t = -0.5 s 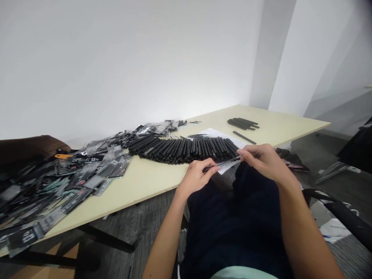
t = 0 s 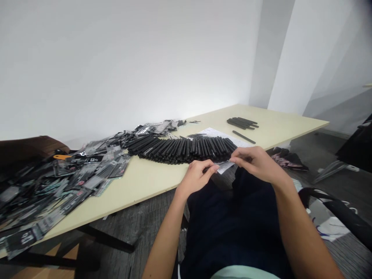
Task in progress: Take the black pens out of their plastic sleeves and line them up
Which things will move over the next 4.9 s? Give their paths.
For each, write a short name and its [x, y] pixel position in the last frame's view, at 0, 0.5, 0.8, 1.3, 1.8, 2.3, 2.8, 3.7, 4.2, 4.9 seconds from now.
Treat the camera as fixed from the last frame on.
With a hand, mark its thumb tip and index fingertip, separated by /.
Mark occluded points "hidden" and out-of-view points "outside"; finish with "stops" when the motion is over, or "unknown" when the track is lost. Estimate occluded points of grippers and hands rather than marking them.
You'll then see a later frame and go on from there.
left hand: [218, 166]/[216, 174] [217, 164]/[214, 174] [217, 164]/[216, 171] [216, 164]/[215, 169] [220, 170]/[219, 169] [217, 169]/[217, 164] [219, 170]/[215, 168] [217, 166]/[213, 164] [216, 166]/[211, 164] [216, 166]/[210, 165]
right hand: [229, 158]/[234, 165] [220, 163]/[224, 169] [241, 149]/[239, 151] [235, 152]/[233, 153] [226, 162]/[227, 163] [220, 162]/[222, 165] [221, 164]/[222, 171] [233, 153]/[242, 173] [233, 158]/[242, 168] [233, 154]/[241, 169]

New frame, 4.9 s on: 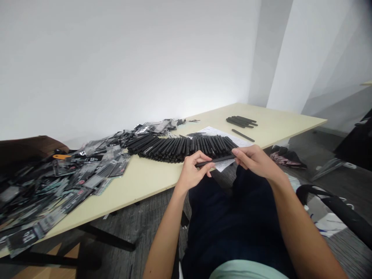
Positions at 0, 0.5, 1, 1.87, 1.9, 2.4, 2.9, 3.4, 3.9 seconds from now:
right hand: [233, 151]/[241, 166] [231, 152]/[236, 163] [233, 154]/[231, 156] [231, 148]/[238, 164] [231, 148]/[238, 164] [230, 152]/[232, 159] [231, 150]/[239, 165] [240, 142]/[249, 161] [236, 144]/[246, 162]

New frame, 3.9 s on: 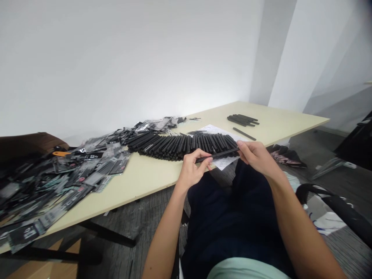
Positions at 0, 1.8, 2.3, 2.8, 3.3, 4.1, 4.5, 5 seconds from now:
black pen: [219, 155] [136, 137] [138, 139] [138, 137] hidden hidden hidden hidden
black pen: [245, 134] [245, 134] [243, 136] [245, 138] [245, 134] [223, 156] [224, 160] [231, 161]
left hand: [213, 158]/[211, 159] [137, 136]/[137, 135] [137, 139]/[136, 138] [137, 137]/[136, 137] [154, 121]/[155, 115] [227, 155]/[218, 166] [227, 161]/[219, 171] [229, 160]/[226, 167]
right hand: [237, 142]/[247, 161] [258, 138]/[258, 133] [249, 142]/[247, 141] [253, 142]/[253, 144] [255, 137]/[254, 141] [225, 161]/[222, 163] [223, 163]/[226, 166] [227, 162]/[229, 162]

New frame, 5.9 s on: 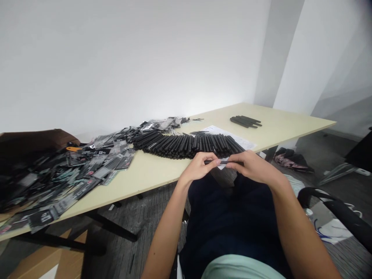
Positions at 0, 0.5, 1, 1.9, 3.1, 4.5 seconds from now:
left hand: [223, 161]/[220, 166] [222, 157]/[218, 166] [224, 163]/[219, 172] [223, 162]/[222, 171] [224, 164]/[220, 170] [227, 170]/[223, 164]
right hand: [226, 164]/[229, 170] [226, 162]/[224, 160] [226, 162]/[222, 162] [224, 164]/[221, 165] [225, 165]/[231, 175] [226, 165]/[228, 168]

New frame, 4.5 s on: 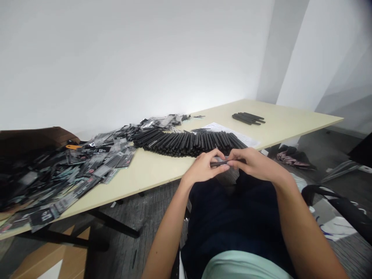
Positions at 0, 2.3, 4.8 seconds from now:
black pen: [222, 163] [224, 146] [209, 114]
left hand: [230, 168]/[225, 162] [214, 146]/[214, 157] [217, 168]/[216, 167]
right hand: [229, 163]/[231, 166] [241, 140]/[242, 143] [209, 121]/[212, 121]

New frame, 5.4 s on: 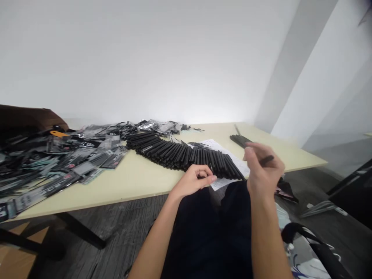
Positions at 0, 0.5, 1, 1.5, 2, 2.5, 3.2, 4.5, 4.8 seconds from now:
black pen: [266, 160] [271, 176] [261, 177] [255, 179] [222, 177] [233, 173] [229, 174] [218, 176] [219, 175]
thin pen refill: [239, 133] [235, 169] [228, 173] [225, 176] [215, 175] [219, 165] [223, 171] hidden hidden
left hand: [219, 177]/[212, 181] [220, 179]/[214, 176] [220, 179]/[217, 175] [220, 181]/[219, 178] [221, 182]/[218, 184] [215, 170]/[214, 168] [219, 175]/[215, 177] [222, 182]/[214, 178] [220, 178]/[211, 174]
right hand: [248, 147]/[249, 145] [257, 163]/[249, 169] [249, 163]/[240, 171] [243, 167]/[234, 174] [220, 173]/[220, 186] [238, 165]/[227, 166] [233, 173]/[226, 166] [227, 176]/[222, 176] [236, 176]/[231, 175]

